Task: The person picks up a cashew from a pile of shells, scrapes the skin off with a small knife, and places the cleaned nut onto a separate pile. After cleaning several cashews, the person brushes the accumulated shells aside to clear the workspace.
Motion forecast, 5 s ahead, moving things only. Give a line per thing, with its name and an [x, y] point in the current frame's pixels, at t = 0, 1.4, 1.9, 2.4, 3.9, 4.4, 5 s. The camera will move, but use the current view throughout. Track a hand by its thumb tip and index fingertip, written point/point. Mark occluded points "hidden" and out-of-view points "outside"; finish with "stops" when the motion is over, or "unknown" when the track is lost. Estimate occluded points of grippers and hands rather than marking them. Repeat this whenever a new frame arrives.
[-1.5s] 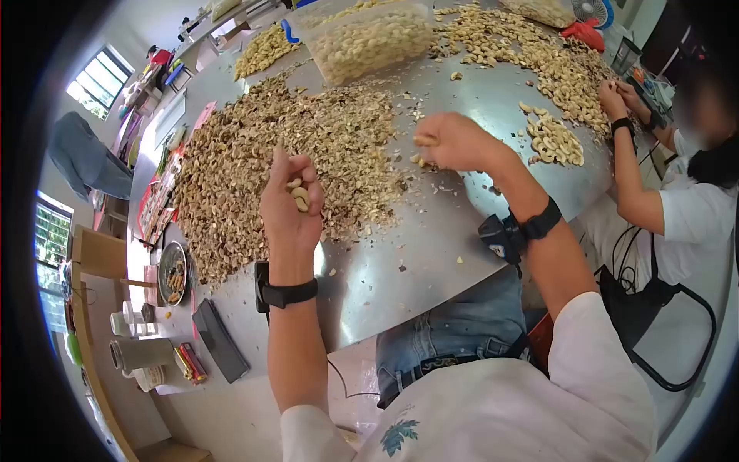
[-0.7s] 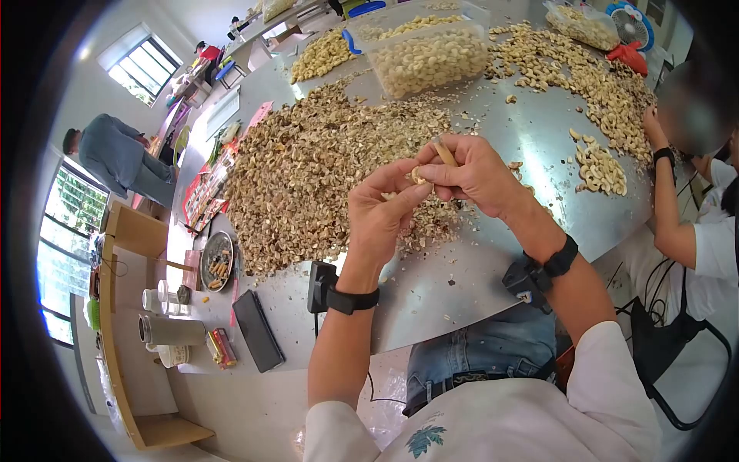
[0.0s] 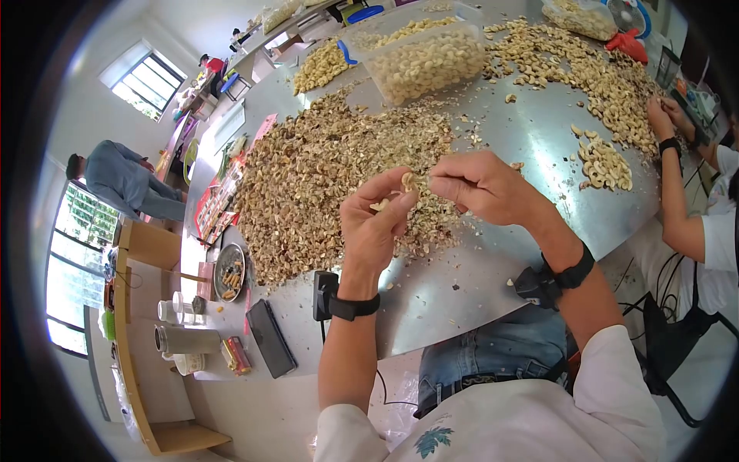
small wooden-handled knife: [439, 177] [421, 185] [426, 185] [423, 180] [433, 190] [441, 189] [450, 178]
handful of peeled cashews: [380, 206] [376, 205] [376, 207] [377, 206] [389, 225] [389, 224] [395, 225]
cashew nut: [409, 181] [404, 181] [405, 181] [406, 181] [413, 190] [415, 192] [419, 195]
left hand: [413, 197]/[405, 170] [411, 194]/[402, 176] [411, 192]/[402, 175] [403, 188]/[404, 175] [399, 190]/[407, 181] [400, 191]/[408, 185] [407, 196]/[417, 190]
right hand: [435, 186]/[442, 189] [427, 193]/[432, 188] [431, 195]/[434, 192] [434, 183]/[439, 172] [434, 196]/[438, 197] [437, 199]/[439, 198] [435, 185]/[441, 179]

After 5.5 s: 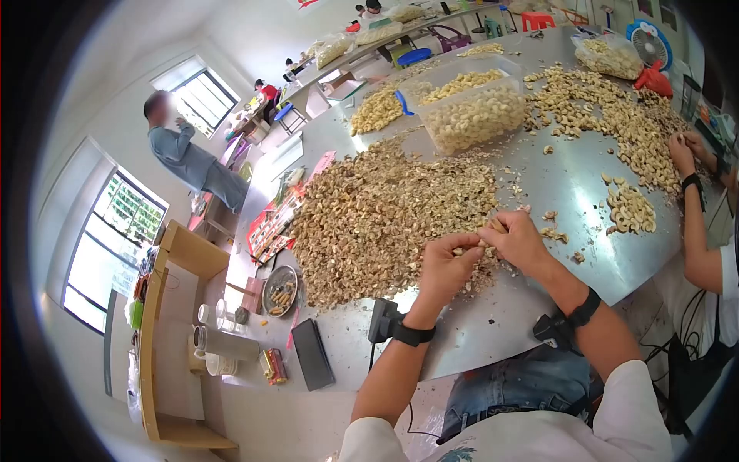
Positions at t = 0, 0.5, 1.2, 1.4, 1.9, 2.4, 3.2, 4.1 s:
small wooden-handled knife: [497, 225] [486, 217] [485, 226] [486, 230] [494, 223] [489, 223] [481, 226] [484, 232]
cashew nut: [483, 241] [459, 225] [464, 229] [465, 231] [474, 234] [469, 231] [467, 230] [457, 231]
left hand: [483, 248]/[482, 240] [459, 233]/[465, 224] [465, 238]/[468, 227] [466, 239]/[467, 227] [472, 240]/[477, 236] [467, 238]/[466, 223] [458, 232]/[462, 221] [442, 226]/[450, 224]
right hand: [484, 232]/[496, 239] [484, 223]/[487, 225] [485, 234]/[486, 239] [483, 239]/[486, 244] [483, 227]/[493, 236] [479, 231]/[485, 241] [475, 231]/[472, 229] [477, 243]/[464, 226]

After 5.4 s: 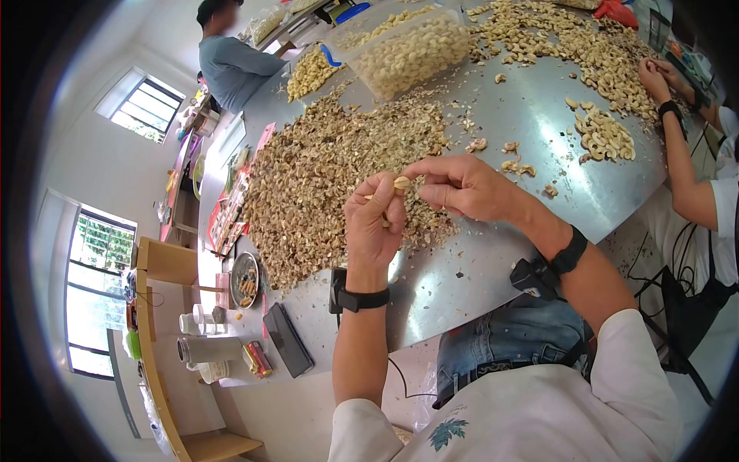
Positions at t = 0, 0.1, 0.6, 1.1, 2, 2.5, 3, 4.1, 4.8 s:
small wooden-handled knife: [430, 179] [429, 179] [426, 181] [423, 176] [428, 178] [430, 181] [426, 174] [424, 181] [441, 150]
handful of peeled cashews: [369, 199] [370, 198] [370, 198] [385, 213] stops
left hand: [382, 178]/[393, 179] [383, 178]/[394, 179] [383, 179]/[392, 177] [388, 175]/[397, 168] [388, 180]/[392, 169] [388, 181]/[392, 170] [384, 179]/[391, 169] [383, 178]/[390, 170] [379, 179]/[381, 165]
right hand: [422, 193]/[402, 176] [423, 193]/[402, 175] [417, 191]/[404, 175] [419, 181]/[406, 166] [421, 191]/[401, 170] [424, 193]/[402, 174] [422, 190]/[401, 168] [417, 191]/[398, 170] [438, 153]/[429, 159]

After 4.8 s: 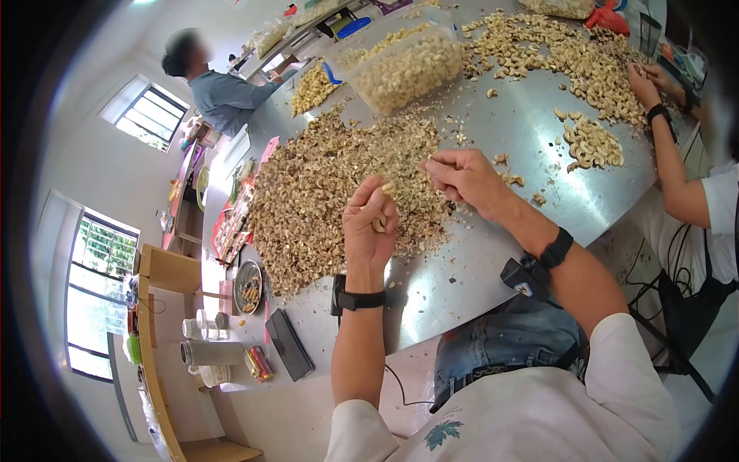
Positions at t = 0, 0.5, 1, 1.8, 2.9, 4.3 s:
small wooden-handled knife: [432, 163] [456, 133] [557, 170] [480, 141] [417, 156] [422, 185]
handful of peeled cashews: [380, 223] [282, 198] hidden hidden hidden hidden
cashew nut with brown skin: [468, 158] [468, 158] [468, 158] [468, 158] [410, 176] [407, 208]
left hand: [375, 191]/[377, 178] [270, 179]/[265, 165] [305, 41]/[305, 41] [361, 199]/[361, 190] [389, 200]/[393, 187] [407, 218]/[405, 199]
right hand: [429, 166]/[421, 172] [456, 141]/[457, 157] [557, 181]/[543, 179] [478, 150]/[481, 145] [408, 180]/[407, 170] [408, 208]/[410, 207]

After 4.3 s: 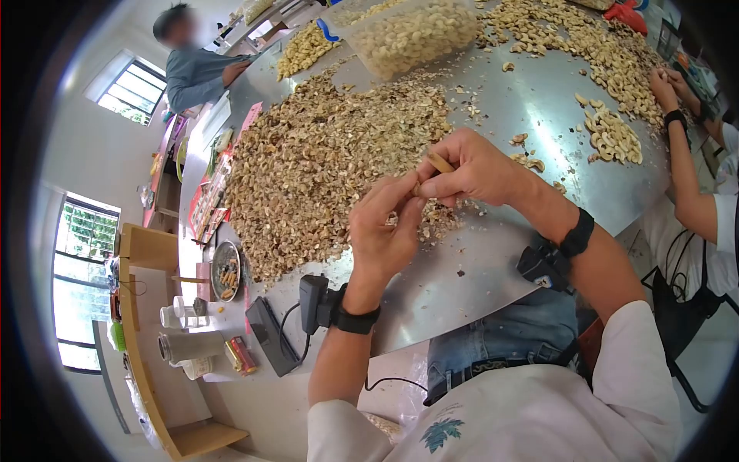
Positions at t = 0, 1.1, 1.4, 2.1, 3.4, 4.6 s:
small wooden-handled knife: [439, 163] [436, 152] [422, 167] [425, 177] [406, 165] [432, 162]
cashew nut with brown skin: [417, 189] [403, 177] [395, 173] [402, 177] [392, 169] [412, 179]
left hand: [416, 202]/[416, 178] [392, 187]/[394, 162] [384, 184]/[386, 156] [399, 193]/[395, 160] [388, 181]/[392, 159] [413, 189]/[414, 165]
right hand: [421, 190]/[422, 188] [419, 176]/[420, 175] [422, 181]/[423, 176] [423, 190]/[424, 200] [424, 177]/[424, 166] [419, 176]/[423, 170]

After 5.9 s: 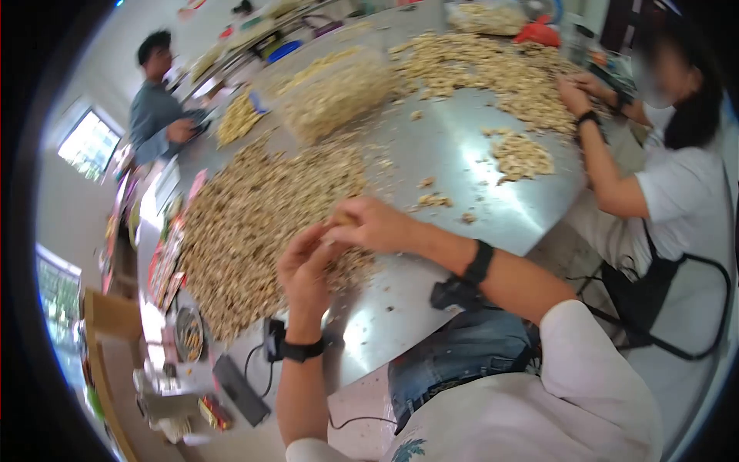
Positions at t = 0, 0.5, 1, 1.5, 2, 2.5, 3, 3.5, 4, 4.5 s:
small wooden-handled knife: [344, 218] [362, 237] [406, 203] [444, 175] [432, 192] [360, 226] [356, 234] [351, 237] [361, 223] [364, 212]
cashew nut: [442, 201] [442, 201] [442, 201] [442, 201] [410, 208] [349, 252] [340, 233] [342, 234] [337, 234] [344, 233]
left hand: [327, 244]/[327, 226] [349, 253]/[350, 237] [362, 254]/[361, 240] [341, 246]/[342, 235] [352, 248]/[353, 235] [335, 249]/[343, 241] [330, 245]/[328, 229] [332, 246]/[328, 231] [331, 243]/[325, 230] [337, 245]/[330, 229]
right hand: [336, 236]/[338, 230] [350, 250]/[353, 249] [463, 161]/[467, 163] [445, 183]/[445, 174] [423, 213]/[422, 209] [359, 249]/[357, 236] [362, 248]/[366, 240] [362, 250]/[371, 247] [365, 231]/[377, 234] [366, 228]/[374, 232]

